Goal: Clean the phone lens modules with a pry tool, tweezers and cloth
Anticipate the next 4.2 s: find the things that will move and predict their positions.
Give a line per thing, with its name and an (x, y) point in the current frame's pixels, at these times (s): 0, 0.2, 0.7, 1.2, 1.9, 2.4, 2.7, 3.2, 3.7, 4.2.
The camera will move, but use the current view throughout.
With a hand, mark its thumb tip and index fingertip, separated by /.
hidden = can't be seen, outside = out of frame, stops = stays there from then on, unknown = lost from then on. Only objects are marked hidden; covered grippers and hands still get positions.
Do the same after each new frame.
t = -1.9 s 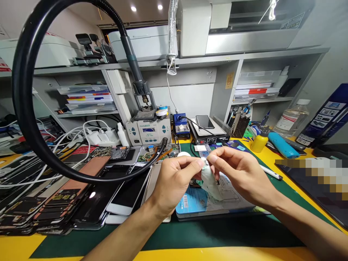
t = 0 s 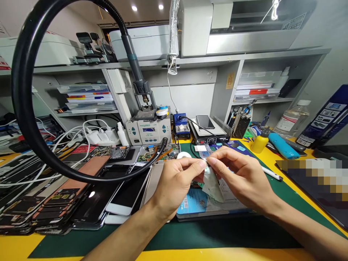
white cleaning cloth with green stain: (212, 183) (212, 184) (213, 185) (208, 183) (204, 182) (205, 187) (206, 190) (206, 190) (205, 189) (204, 184)
left hand: (209, 161)/(213, 168) (211, 162)/(215, 171) (211, 162)/(212, 170) (207, 159)/(205, 167) (203, 158)/(205, 163) (203, 163)/(207, 167) (204, 165)/(208, 170) (204, 162)/(208, 166) (205, 161)/(207, 167) (202, 159)/(202, 164)
right hand: (208, 160)/(209, 167) (208, 157)/(211, 168) (214, 151)/(217, 165) (208, 156)/(211, 168) (204, 166)/(206, 173) (205, 165)/(209, 178) (203, 170)/(208, 177) (204, 167)/(207, 176) (204, 167)/(210, 176) (206, 161)/(210, 171)

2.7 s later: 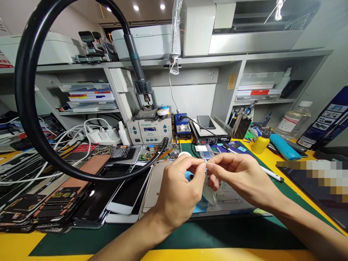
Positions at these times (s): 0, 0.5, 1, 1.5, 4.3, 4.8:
left hand: (206, 165)/(210, 170) (206, 162)/(209, 167) (206, 161)/(208, 167) (203, 159)/(203, 164) unknown
right hand: (205, 170)/(209, 177) (206, 167)/(208, 176) (206, 167)/(212, 176) (208, 161)/(212, 171) outside unknown

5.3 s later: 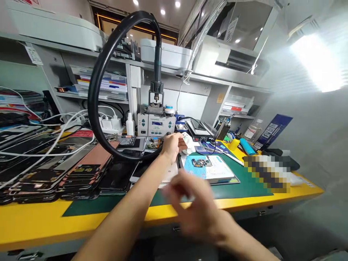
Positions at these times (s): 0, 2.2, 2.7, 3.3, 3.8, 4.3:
white cleaning cloth with green stain: (188, 144) hidden hidden (199, 153) (201, 158) (207, 159)

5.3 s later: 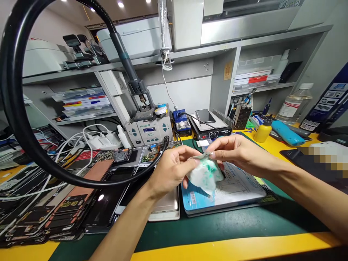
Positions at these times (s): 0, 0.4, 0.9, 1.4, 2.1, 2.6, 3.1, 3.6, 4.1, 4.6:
white cleaning cloth with green stain: (205, 175) (204, 170) (200, 164) (201, 167) (204, 173) (200, 163) (206, 170) (203, 163) (203, 159) (207, 168)
left hand: (204, 161)/(203, 159) (194, 158)/(199, 162) (204, 156)/(195, 157) (196, 157)/(199, 159) (208, 159)/(203, 159) (207, 156)/(199, 156) (198, 162)/(202, 165) (210, 159)/(203, 160) (202, 156)/(201, 154) (199, 163)/(203, 167)
right hand: (209, 157)/(208, 157) (207, 161)/(203, 163) (206, 156)/(206, 156) (207, 155)/(203, 155) (205, 164)/(206, 167) (205, 161)/(200, 157) (207, 160)/(203, 164) (207, 161)/(208, 160) (209, 159)/(205, 160) (205, 163)/(209, 171)

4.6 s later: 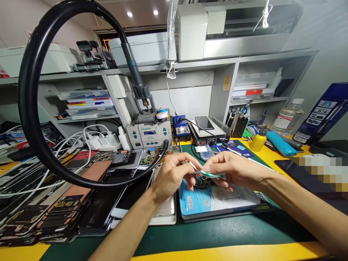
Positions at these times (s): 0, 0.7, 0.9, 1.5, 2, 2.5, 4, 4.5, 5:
white cleaning cloth with green stain: (204, 173) (197, 162) (196, 162) (181, 155) (190, 159) (189, 164) (184, 170) (184, 171) (185, 176)
perforated metal tweezers: hidden hidden hidden hidden (231, 149) (238, 124) (219, 153) (218, 154) (221, 155)
left hand: (197, 168)/(201, 172) (201, 159)/(198, 166) (201, 157)/(197, 165) (189, 150)/(186, 155) (197, 158)/(189, 167) (196, 163)/(185, 174) (193, 171)/(188, 179) (191, 170)/(189, 176) (184, 177)/(189, 179)
right hand: (204, 168)/(207, 176) (205, 167)/(209, 171) (205, 167)/(209, 170) (235, 130)/(238, 137) (225, 154)/(226, 151) (229, 135)/(231, 132) (200, 164)/(208, 169) (198, 166)/(207, 171) (198, 167)/(205, 171)

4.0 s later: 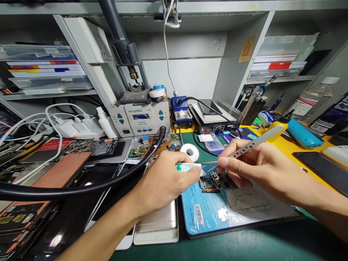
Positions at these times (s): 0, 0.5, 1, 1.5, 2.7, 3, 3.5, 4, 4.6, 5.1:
white cleaning cloth with green stain: (189, 168) (189, 169) (190, 176) (190, 173) (190, 174) (190, 173) (191, 172) (191, 173) (190, 170) (191, 170)
perforated metal tweezers: (247, 148) (248, 150) (251, 152) (249, 156) (248, 157) stops
left hand: (202, 170)/(194, 180) (200, 169)/(196, 176) (190, 177)/(197, 180) (192, 173)/(197, 177) (197, 181)/(201, 176) (194, 176)/(198, 168) (200, 182)/(200, 165) (200, 182)/(201, 163) (196, 167)/(197, 171) (196, 167)/(197, 174)
right hand: (218, 163)/(224, 168) (215, 167)/(224, 172) (215, 169)/(222, 172) (213, 172)/(217, 176) (213, 173)/(214, 177) stops

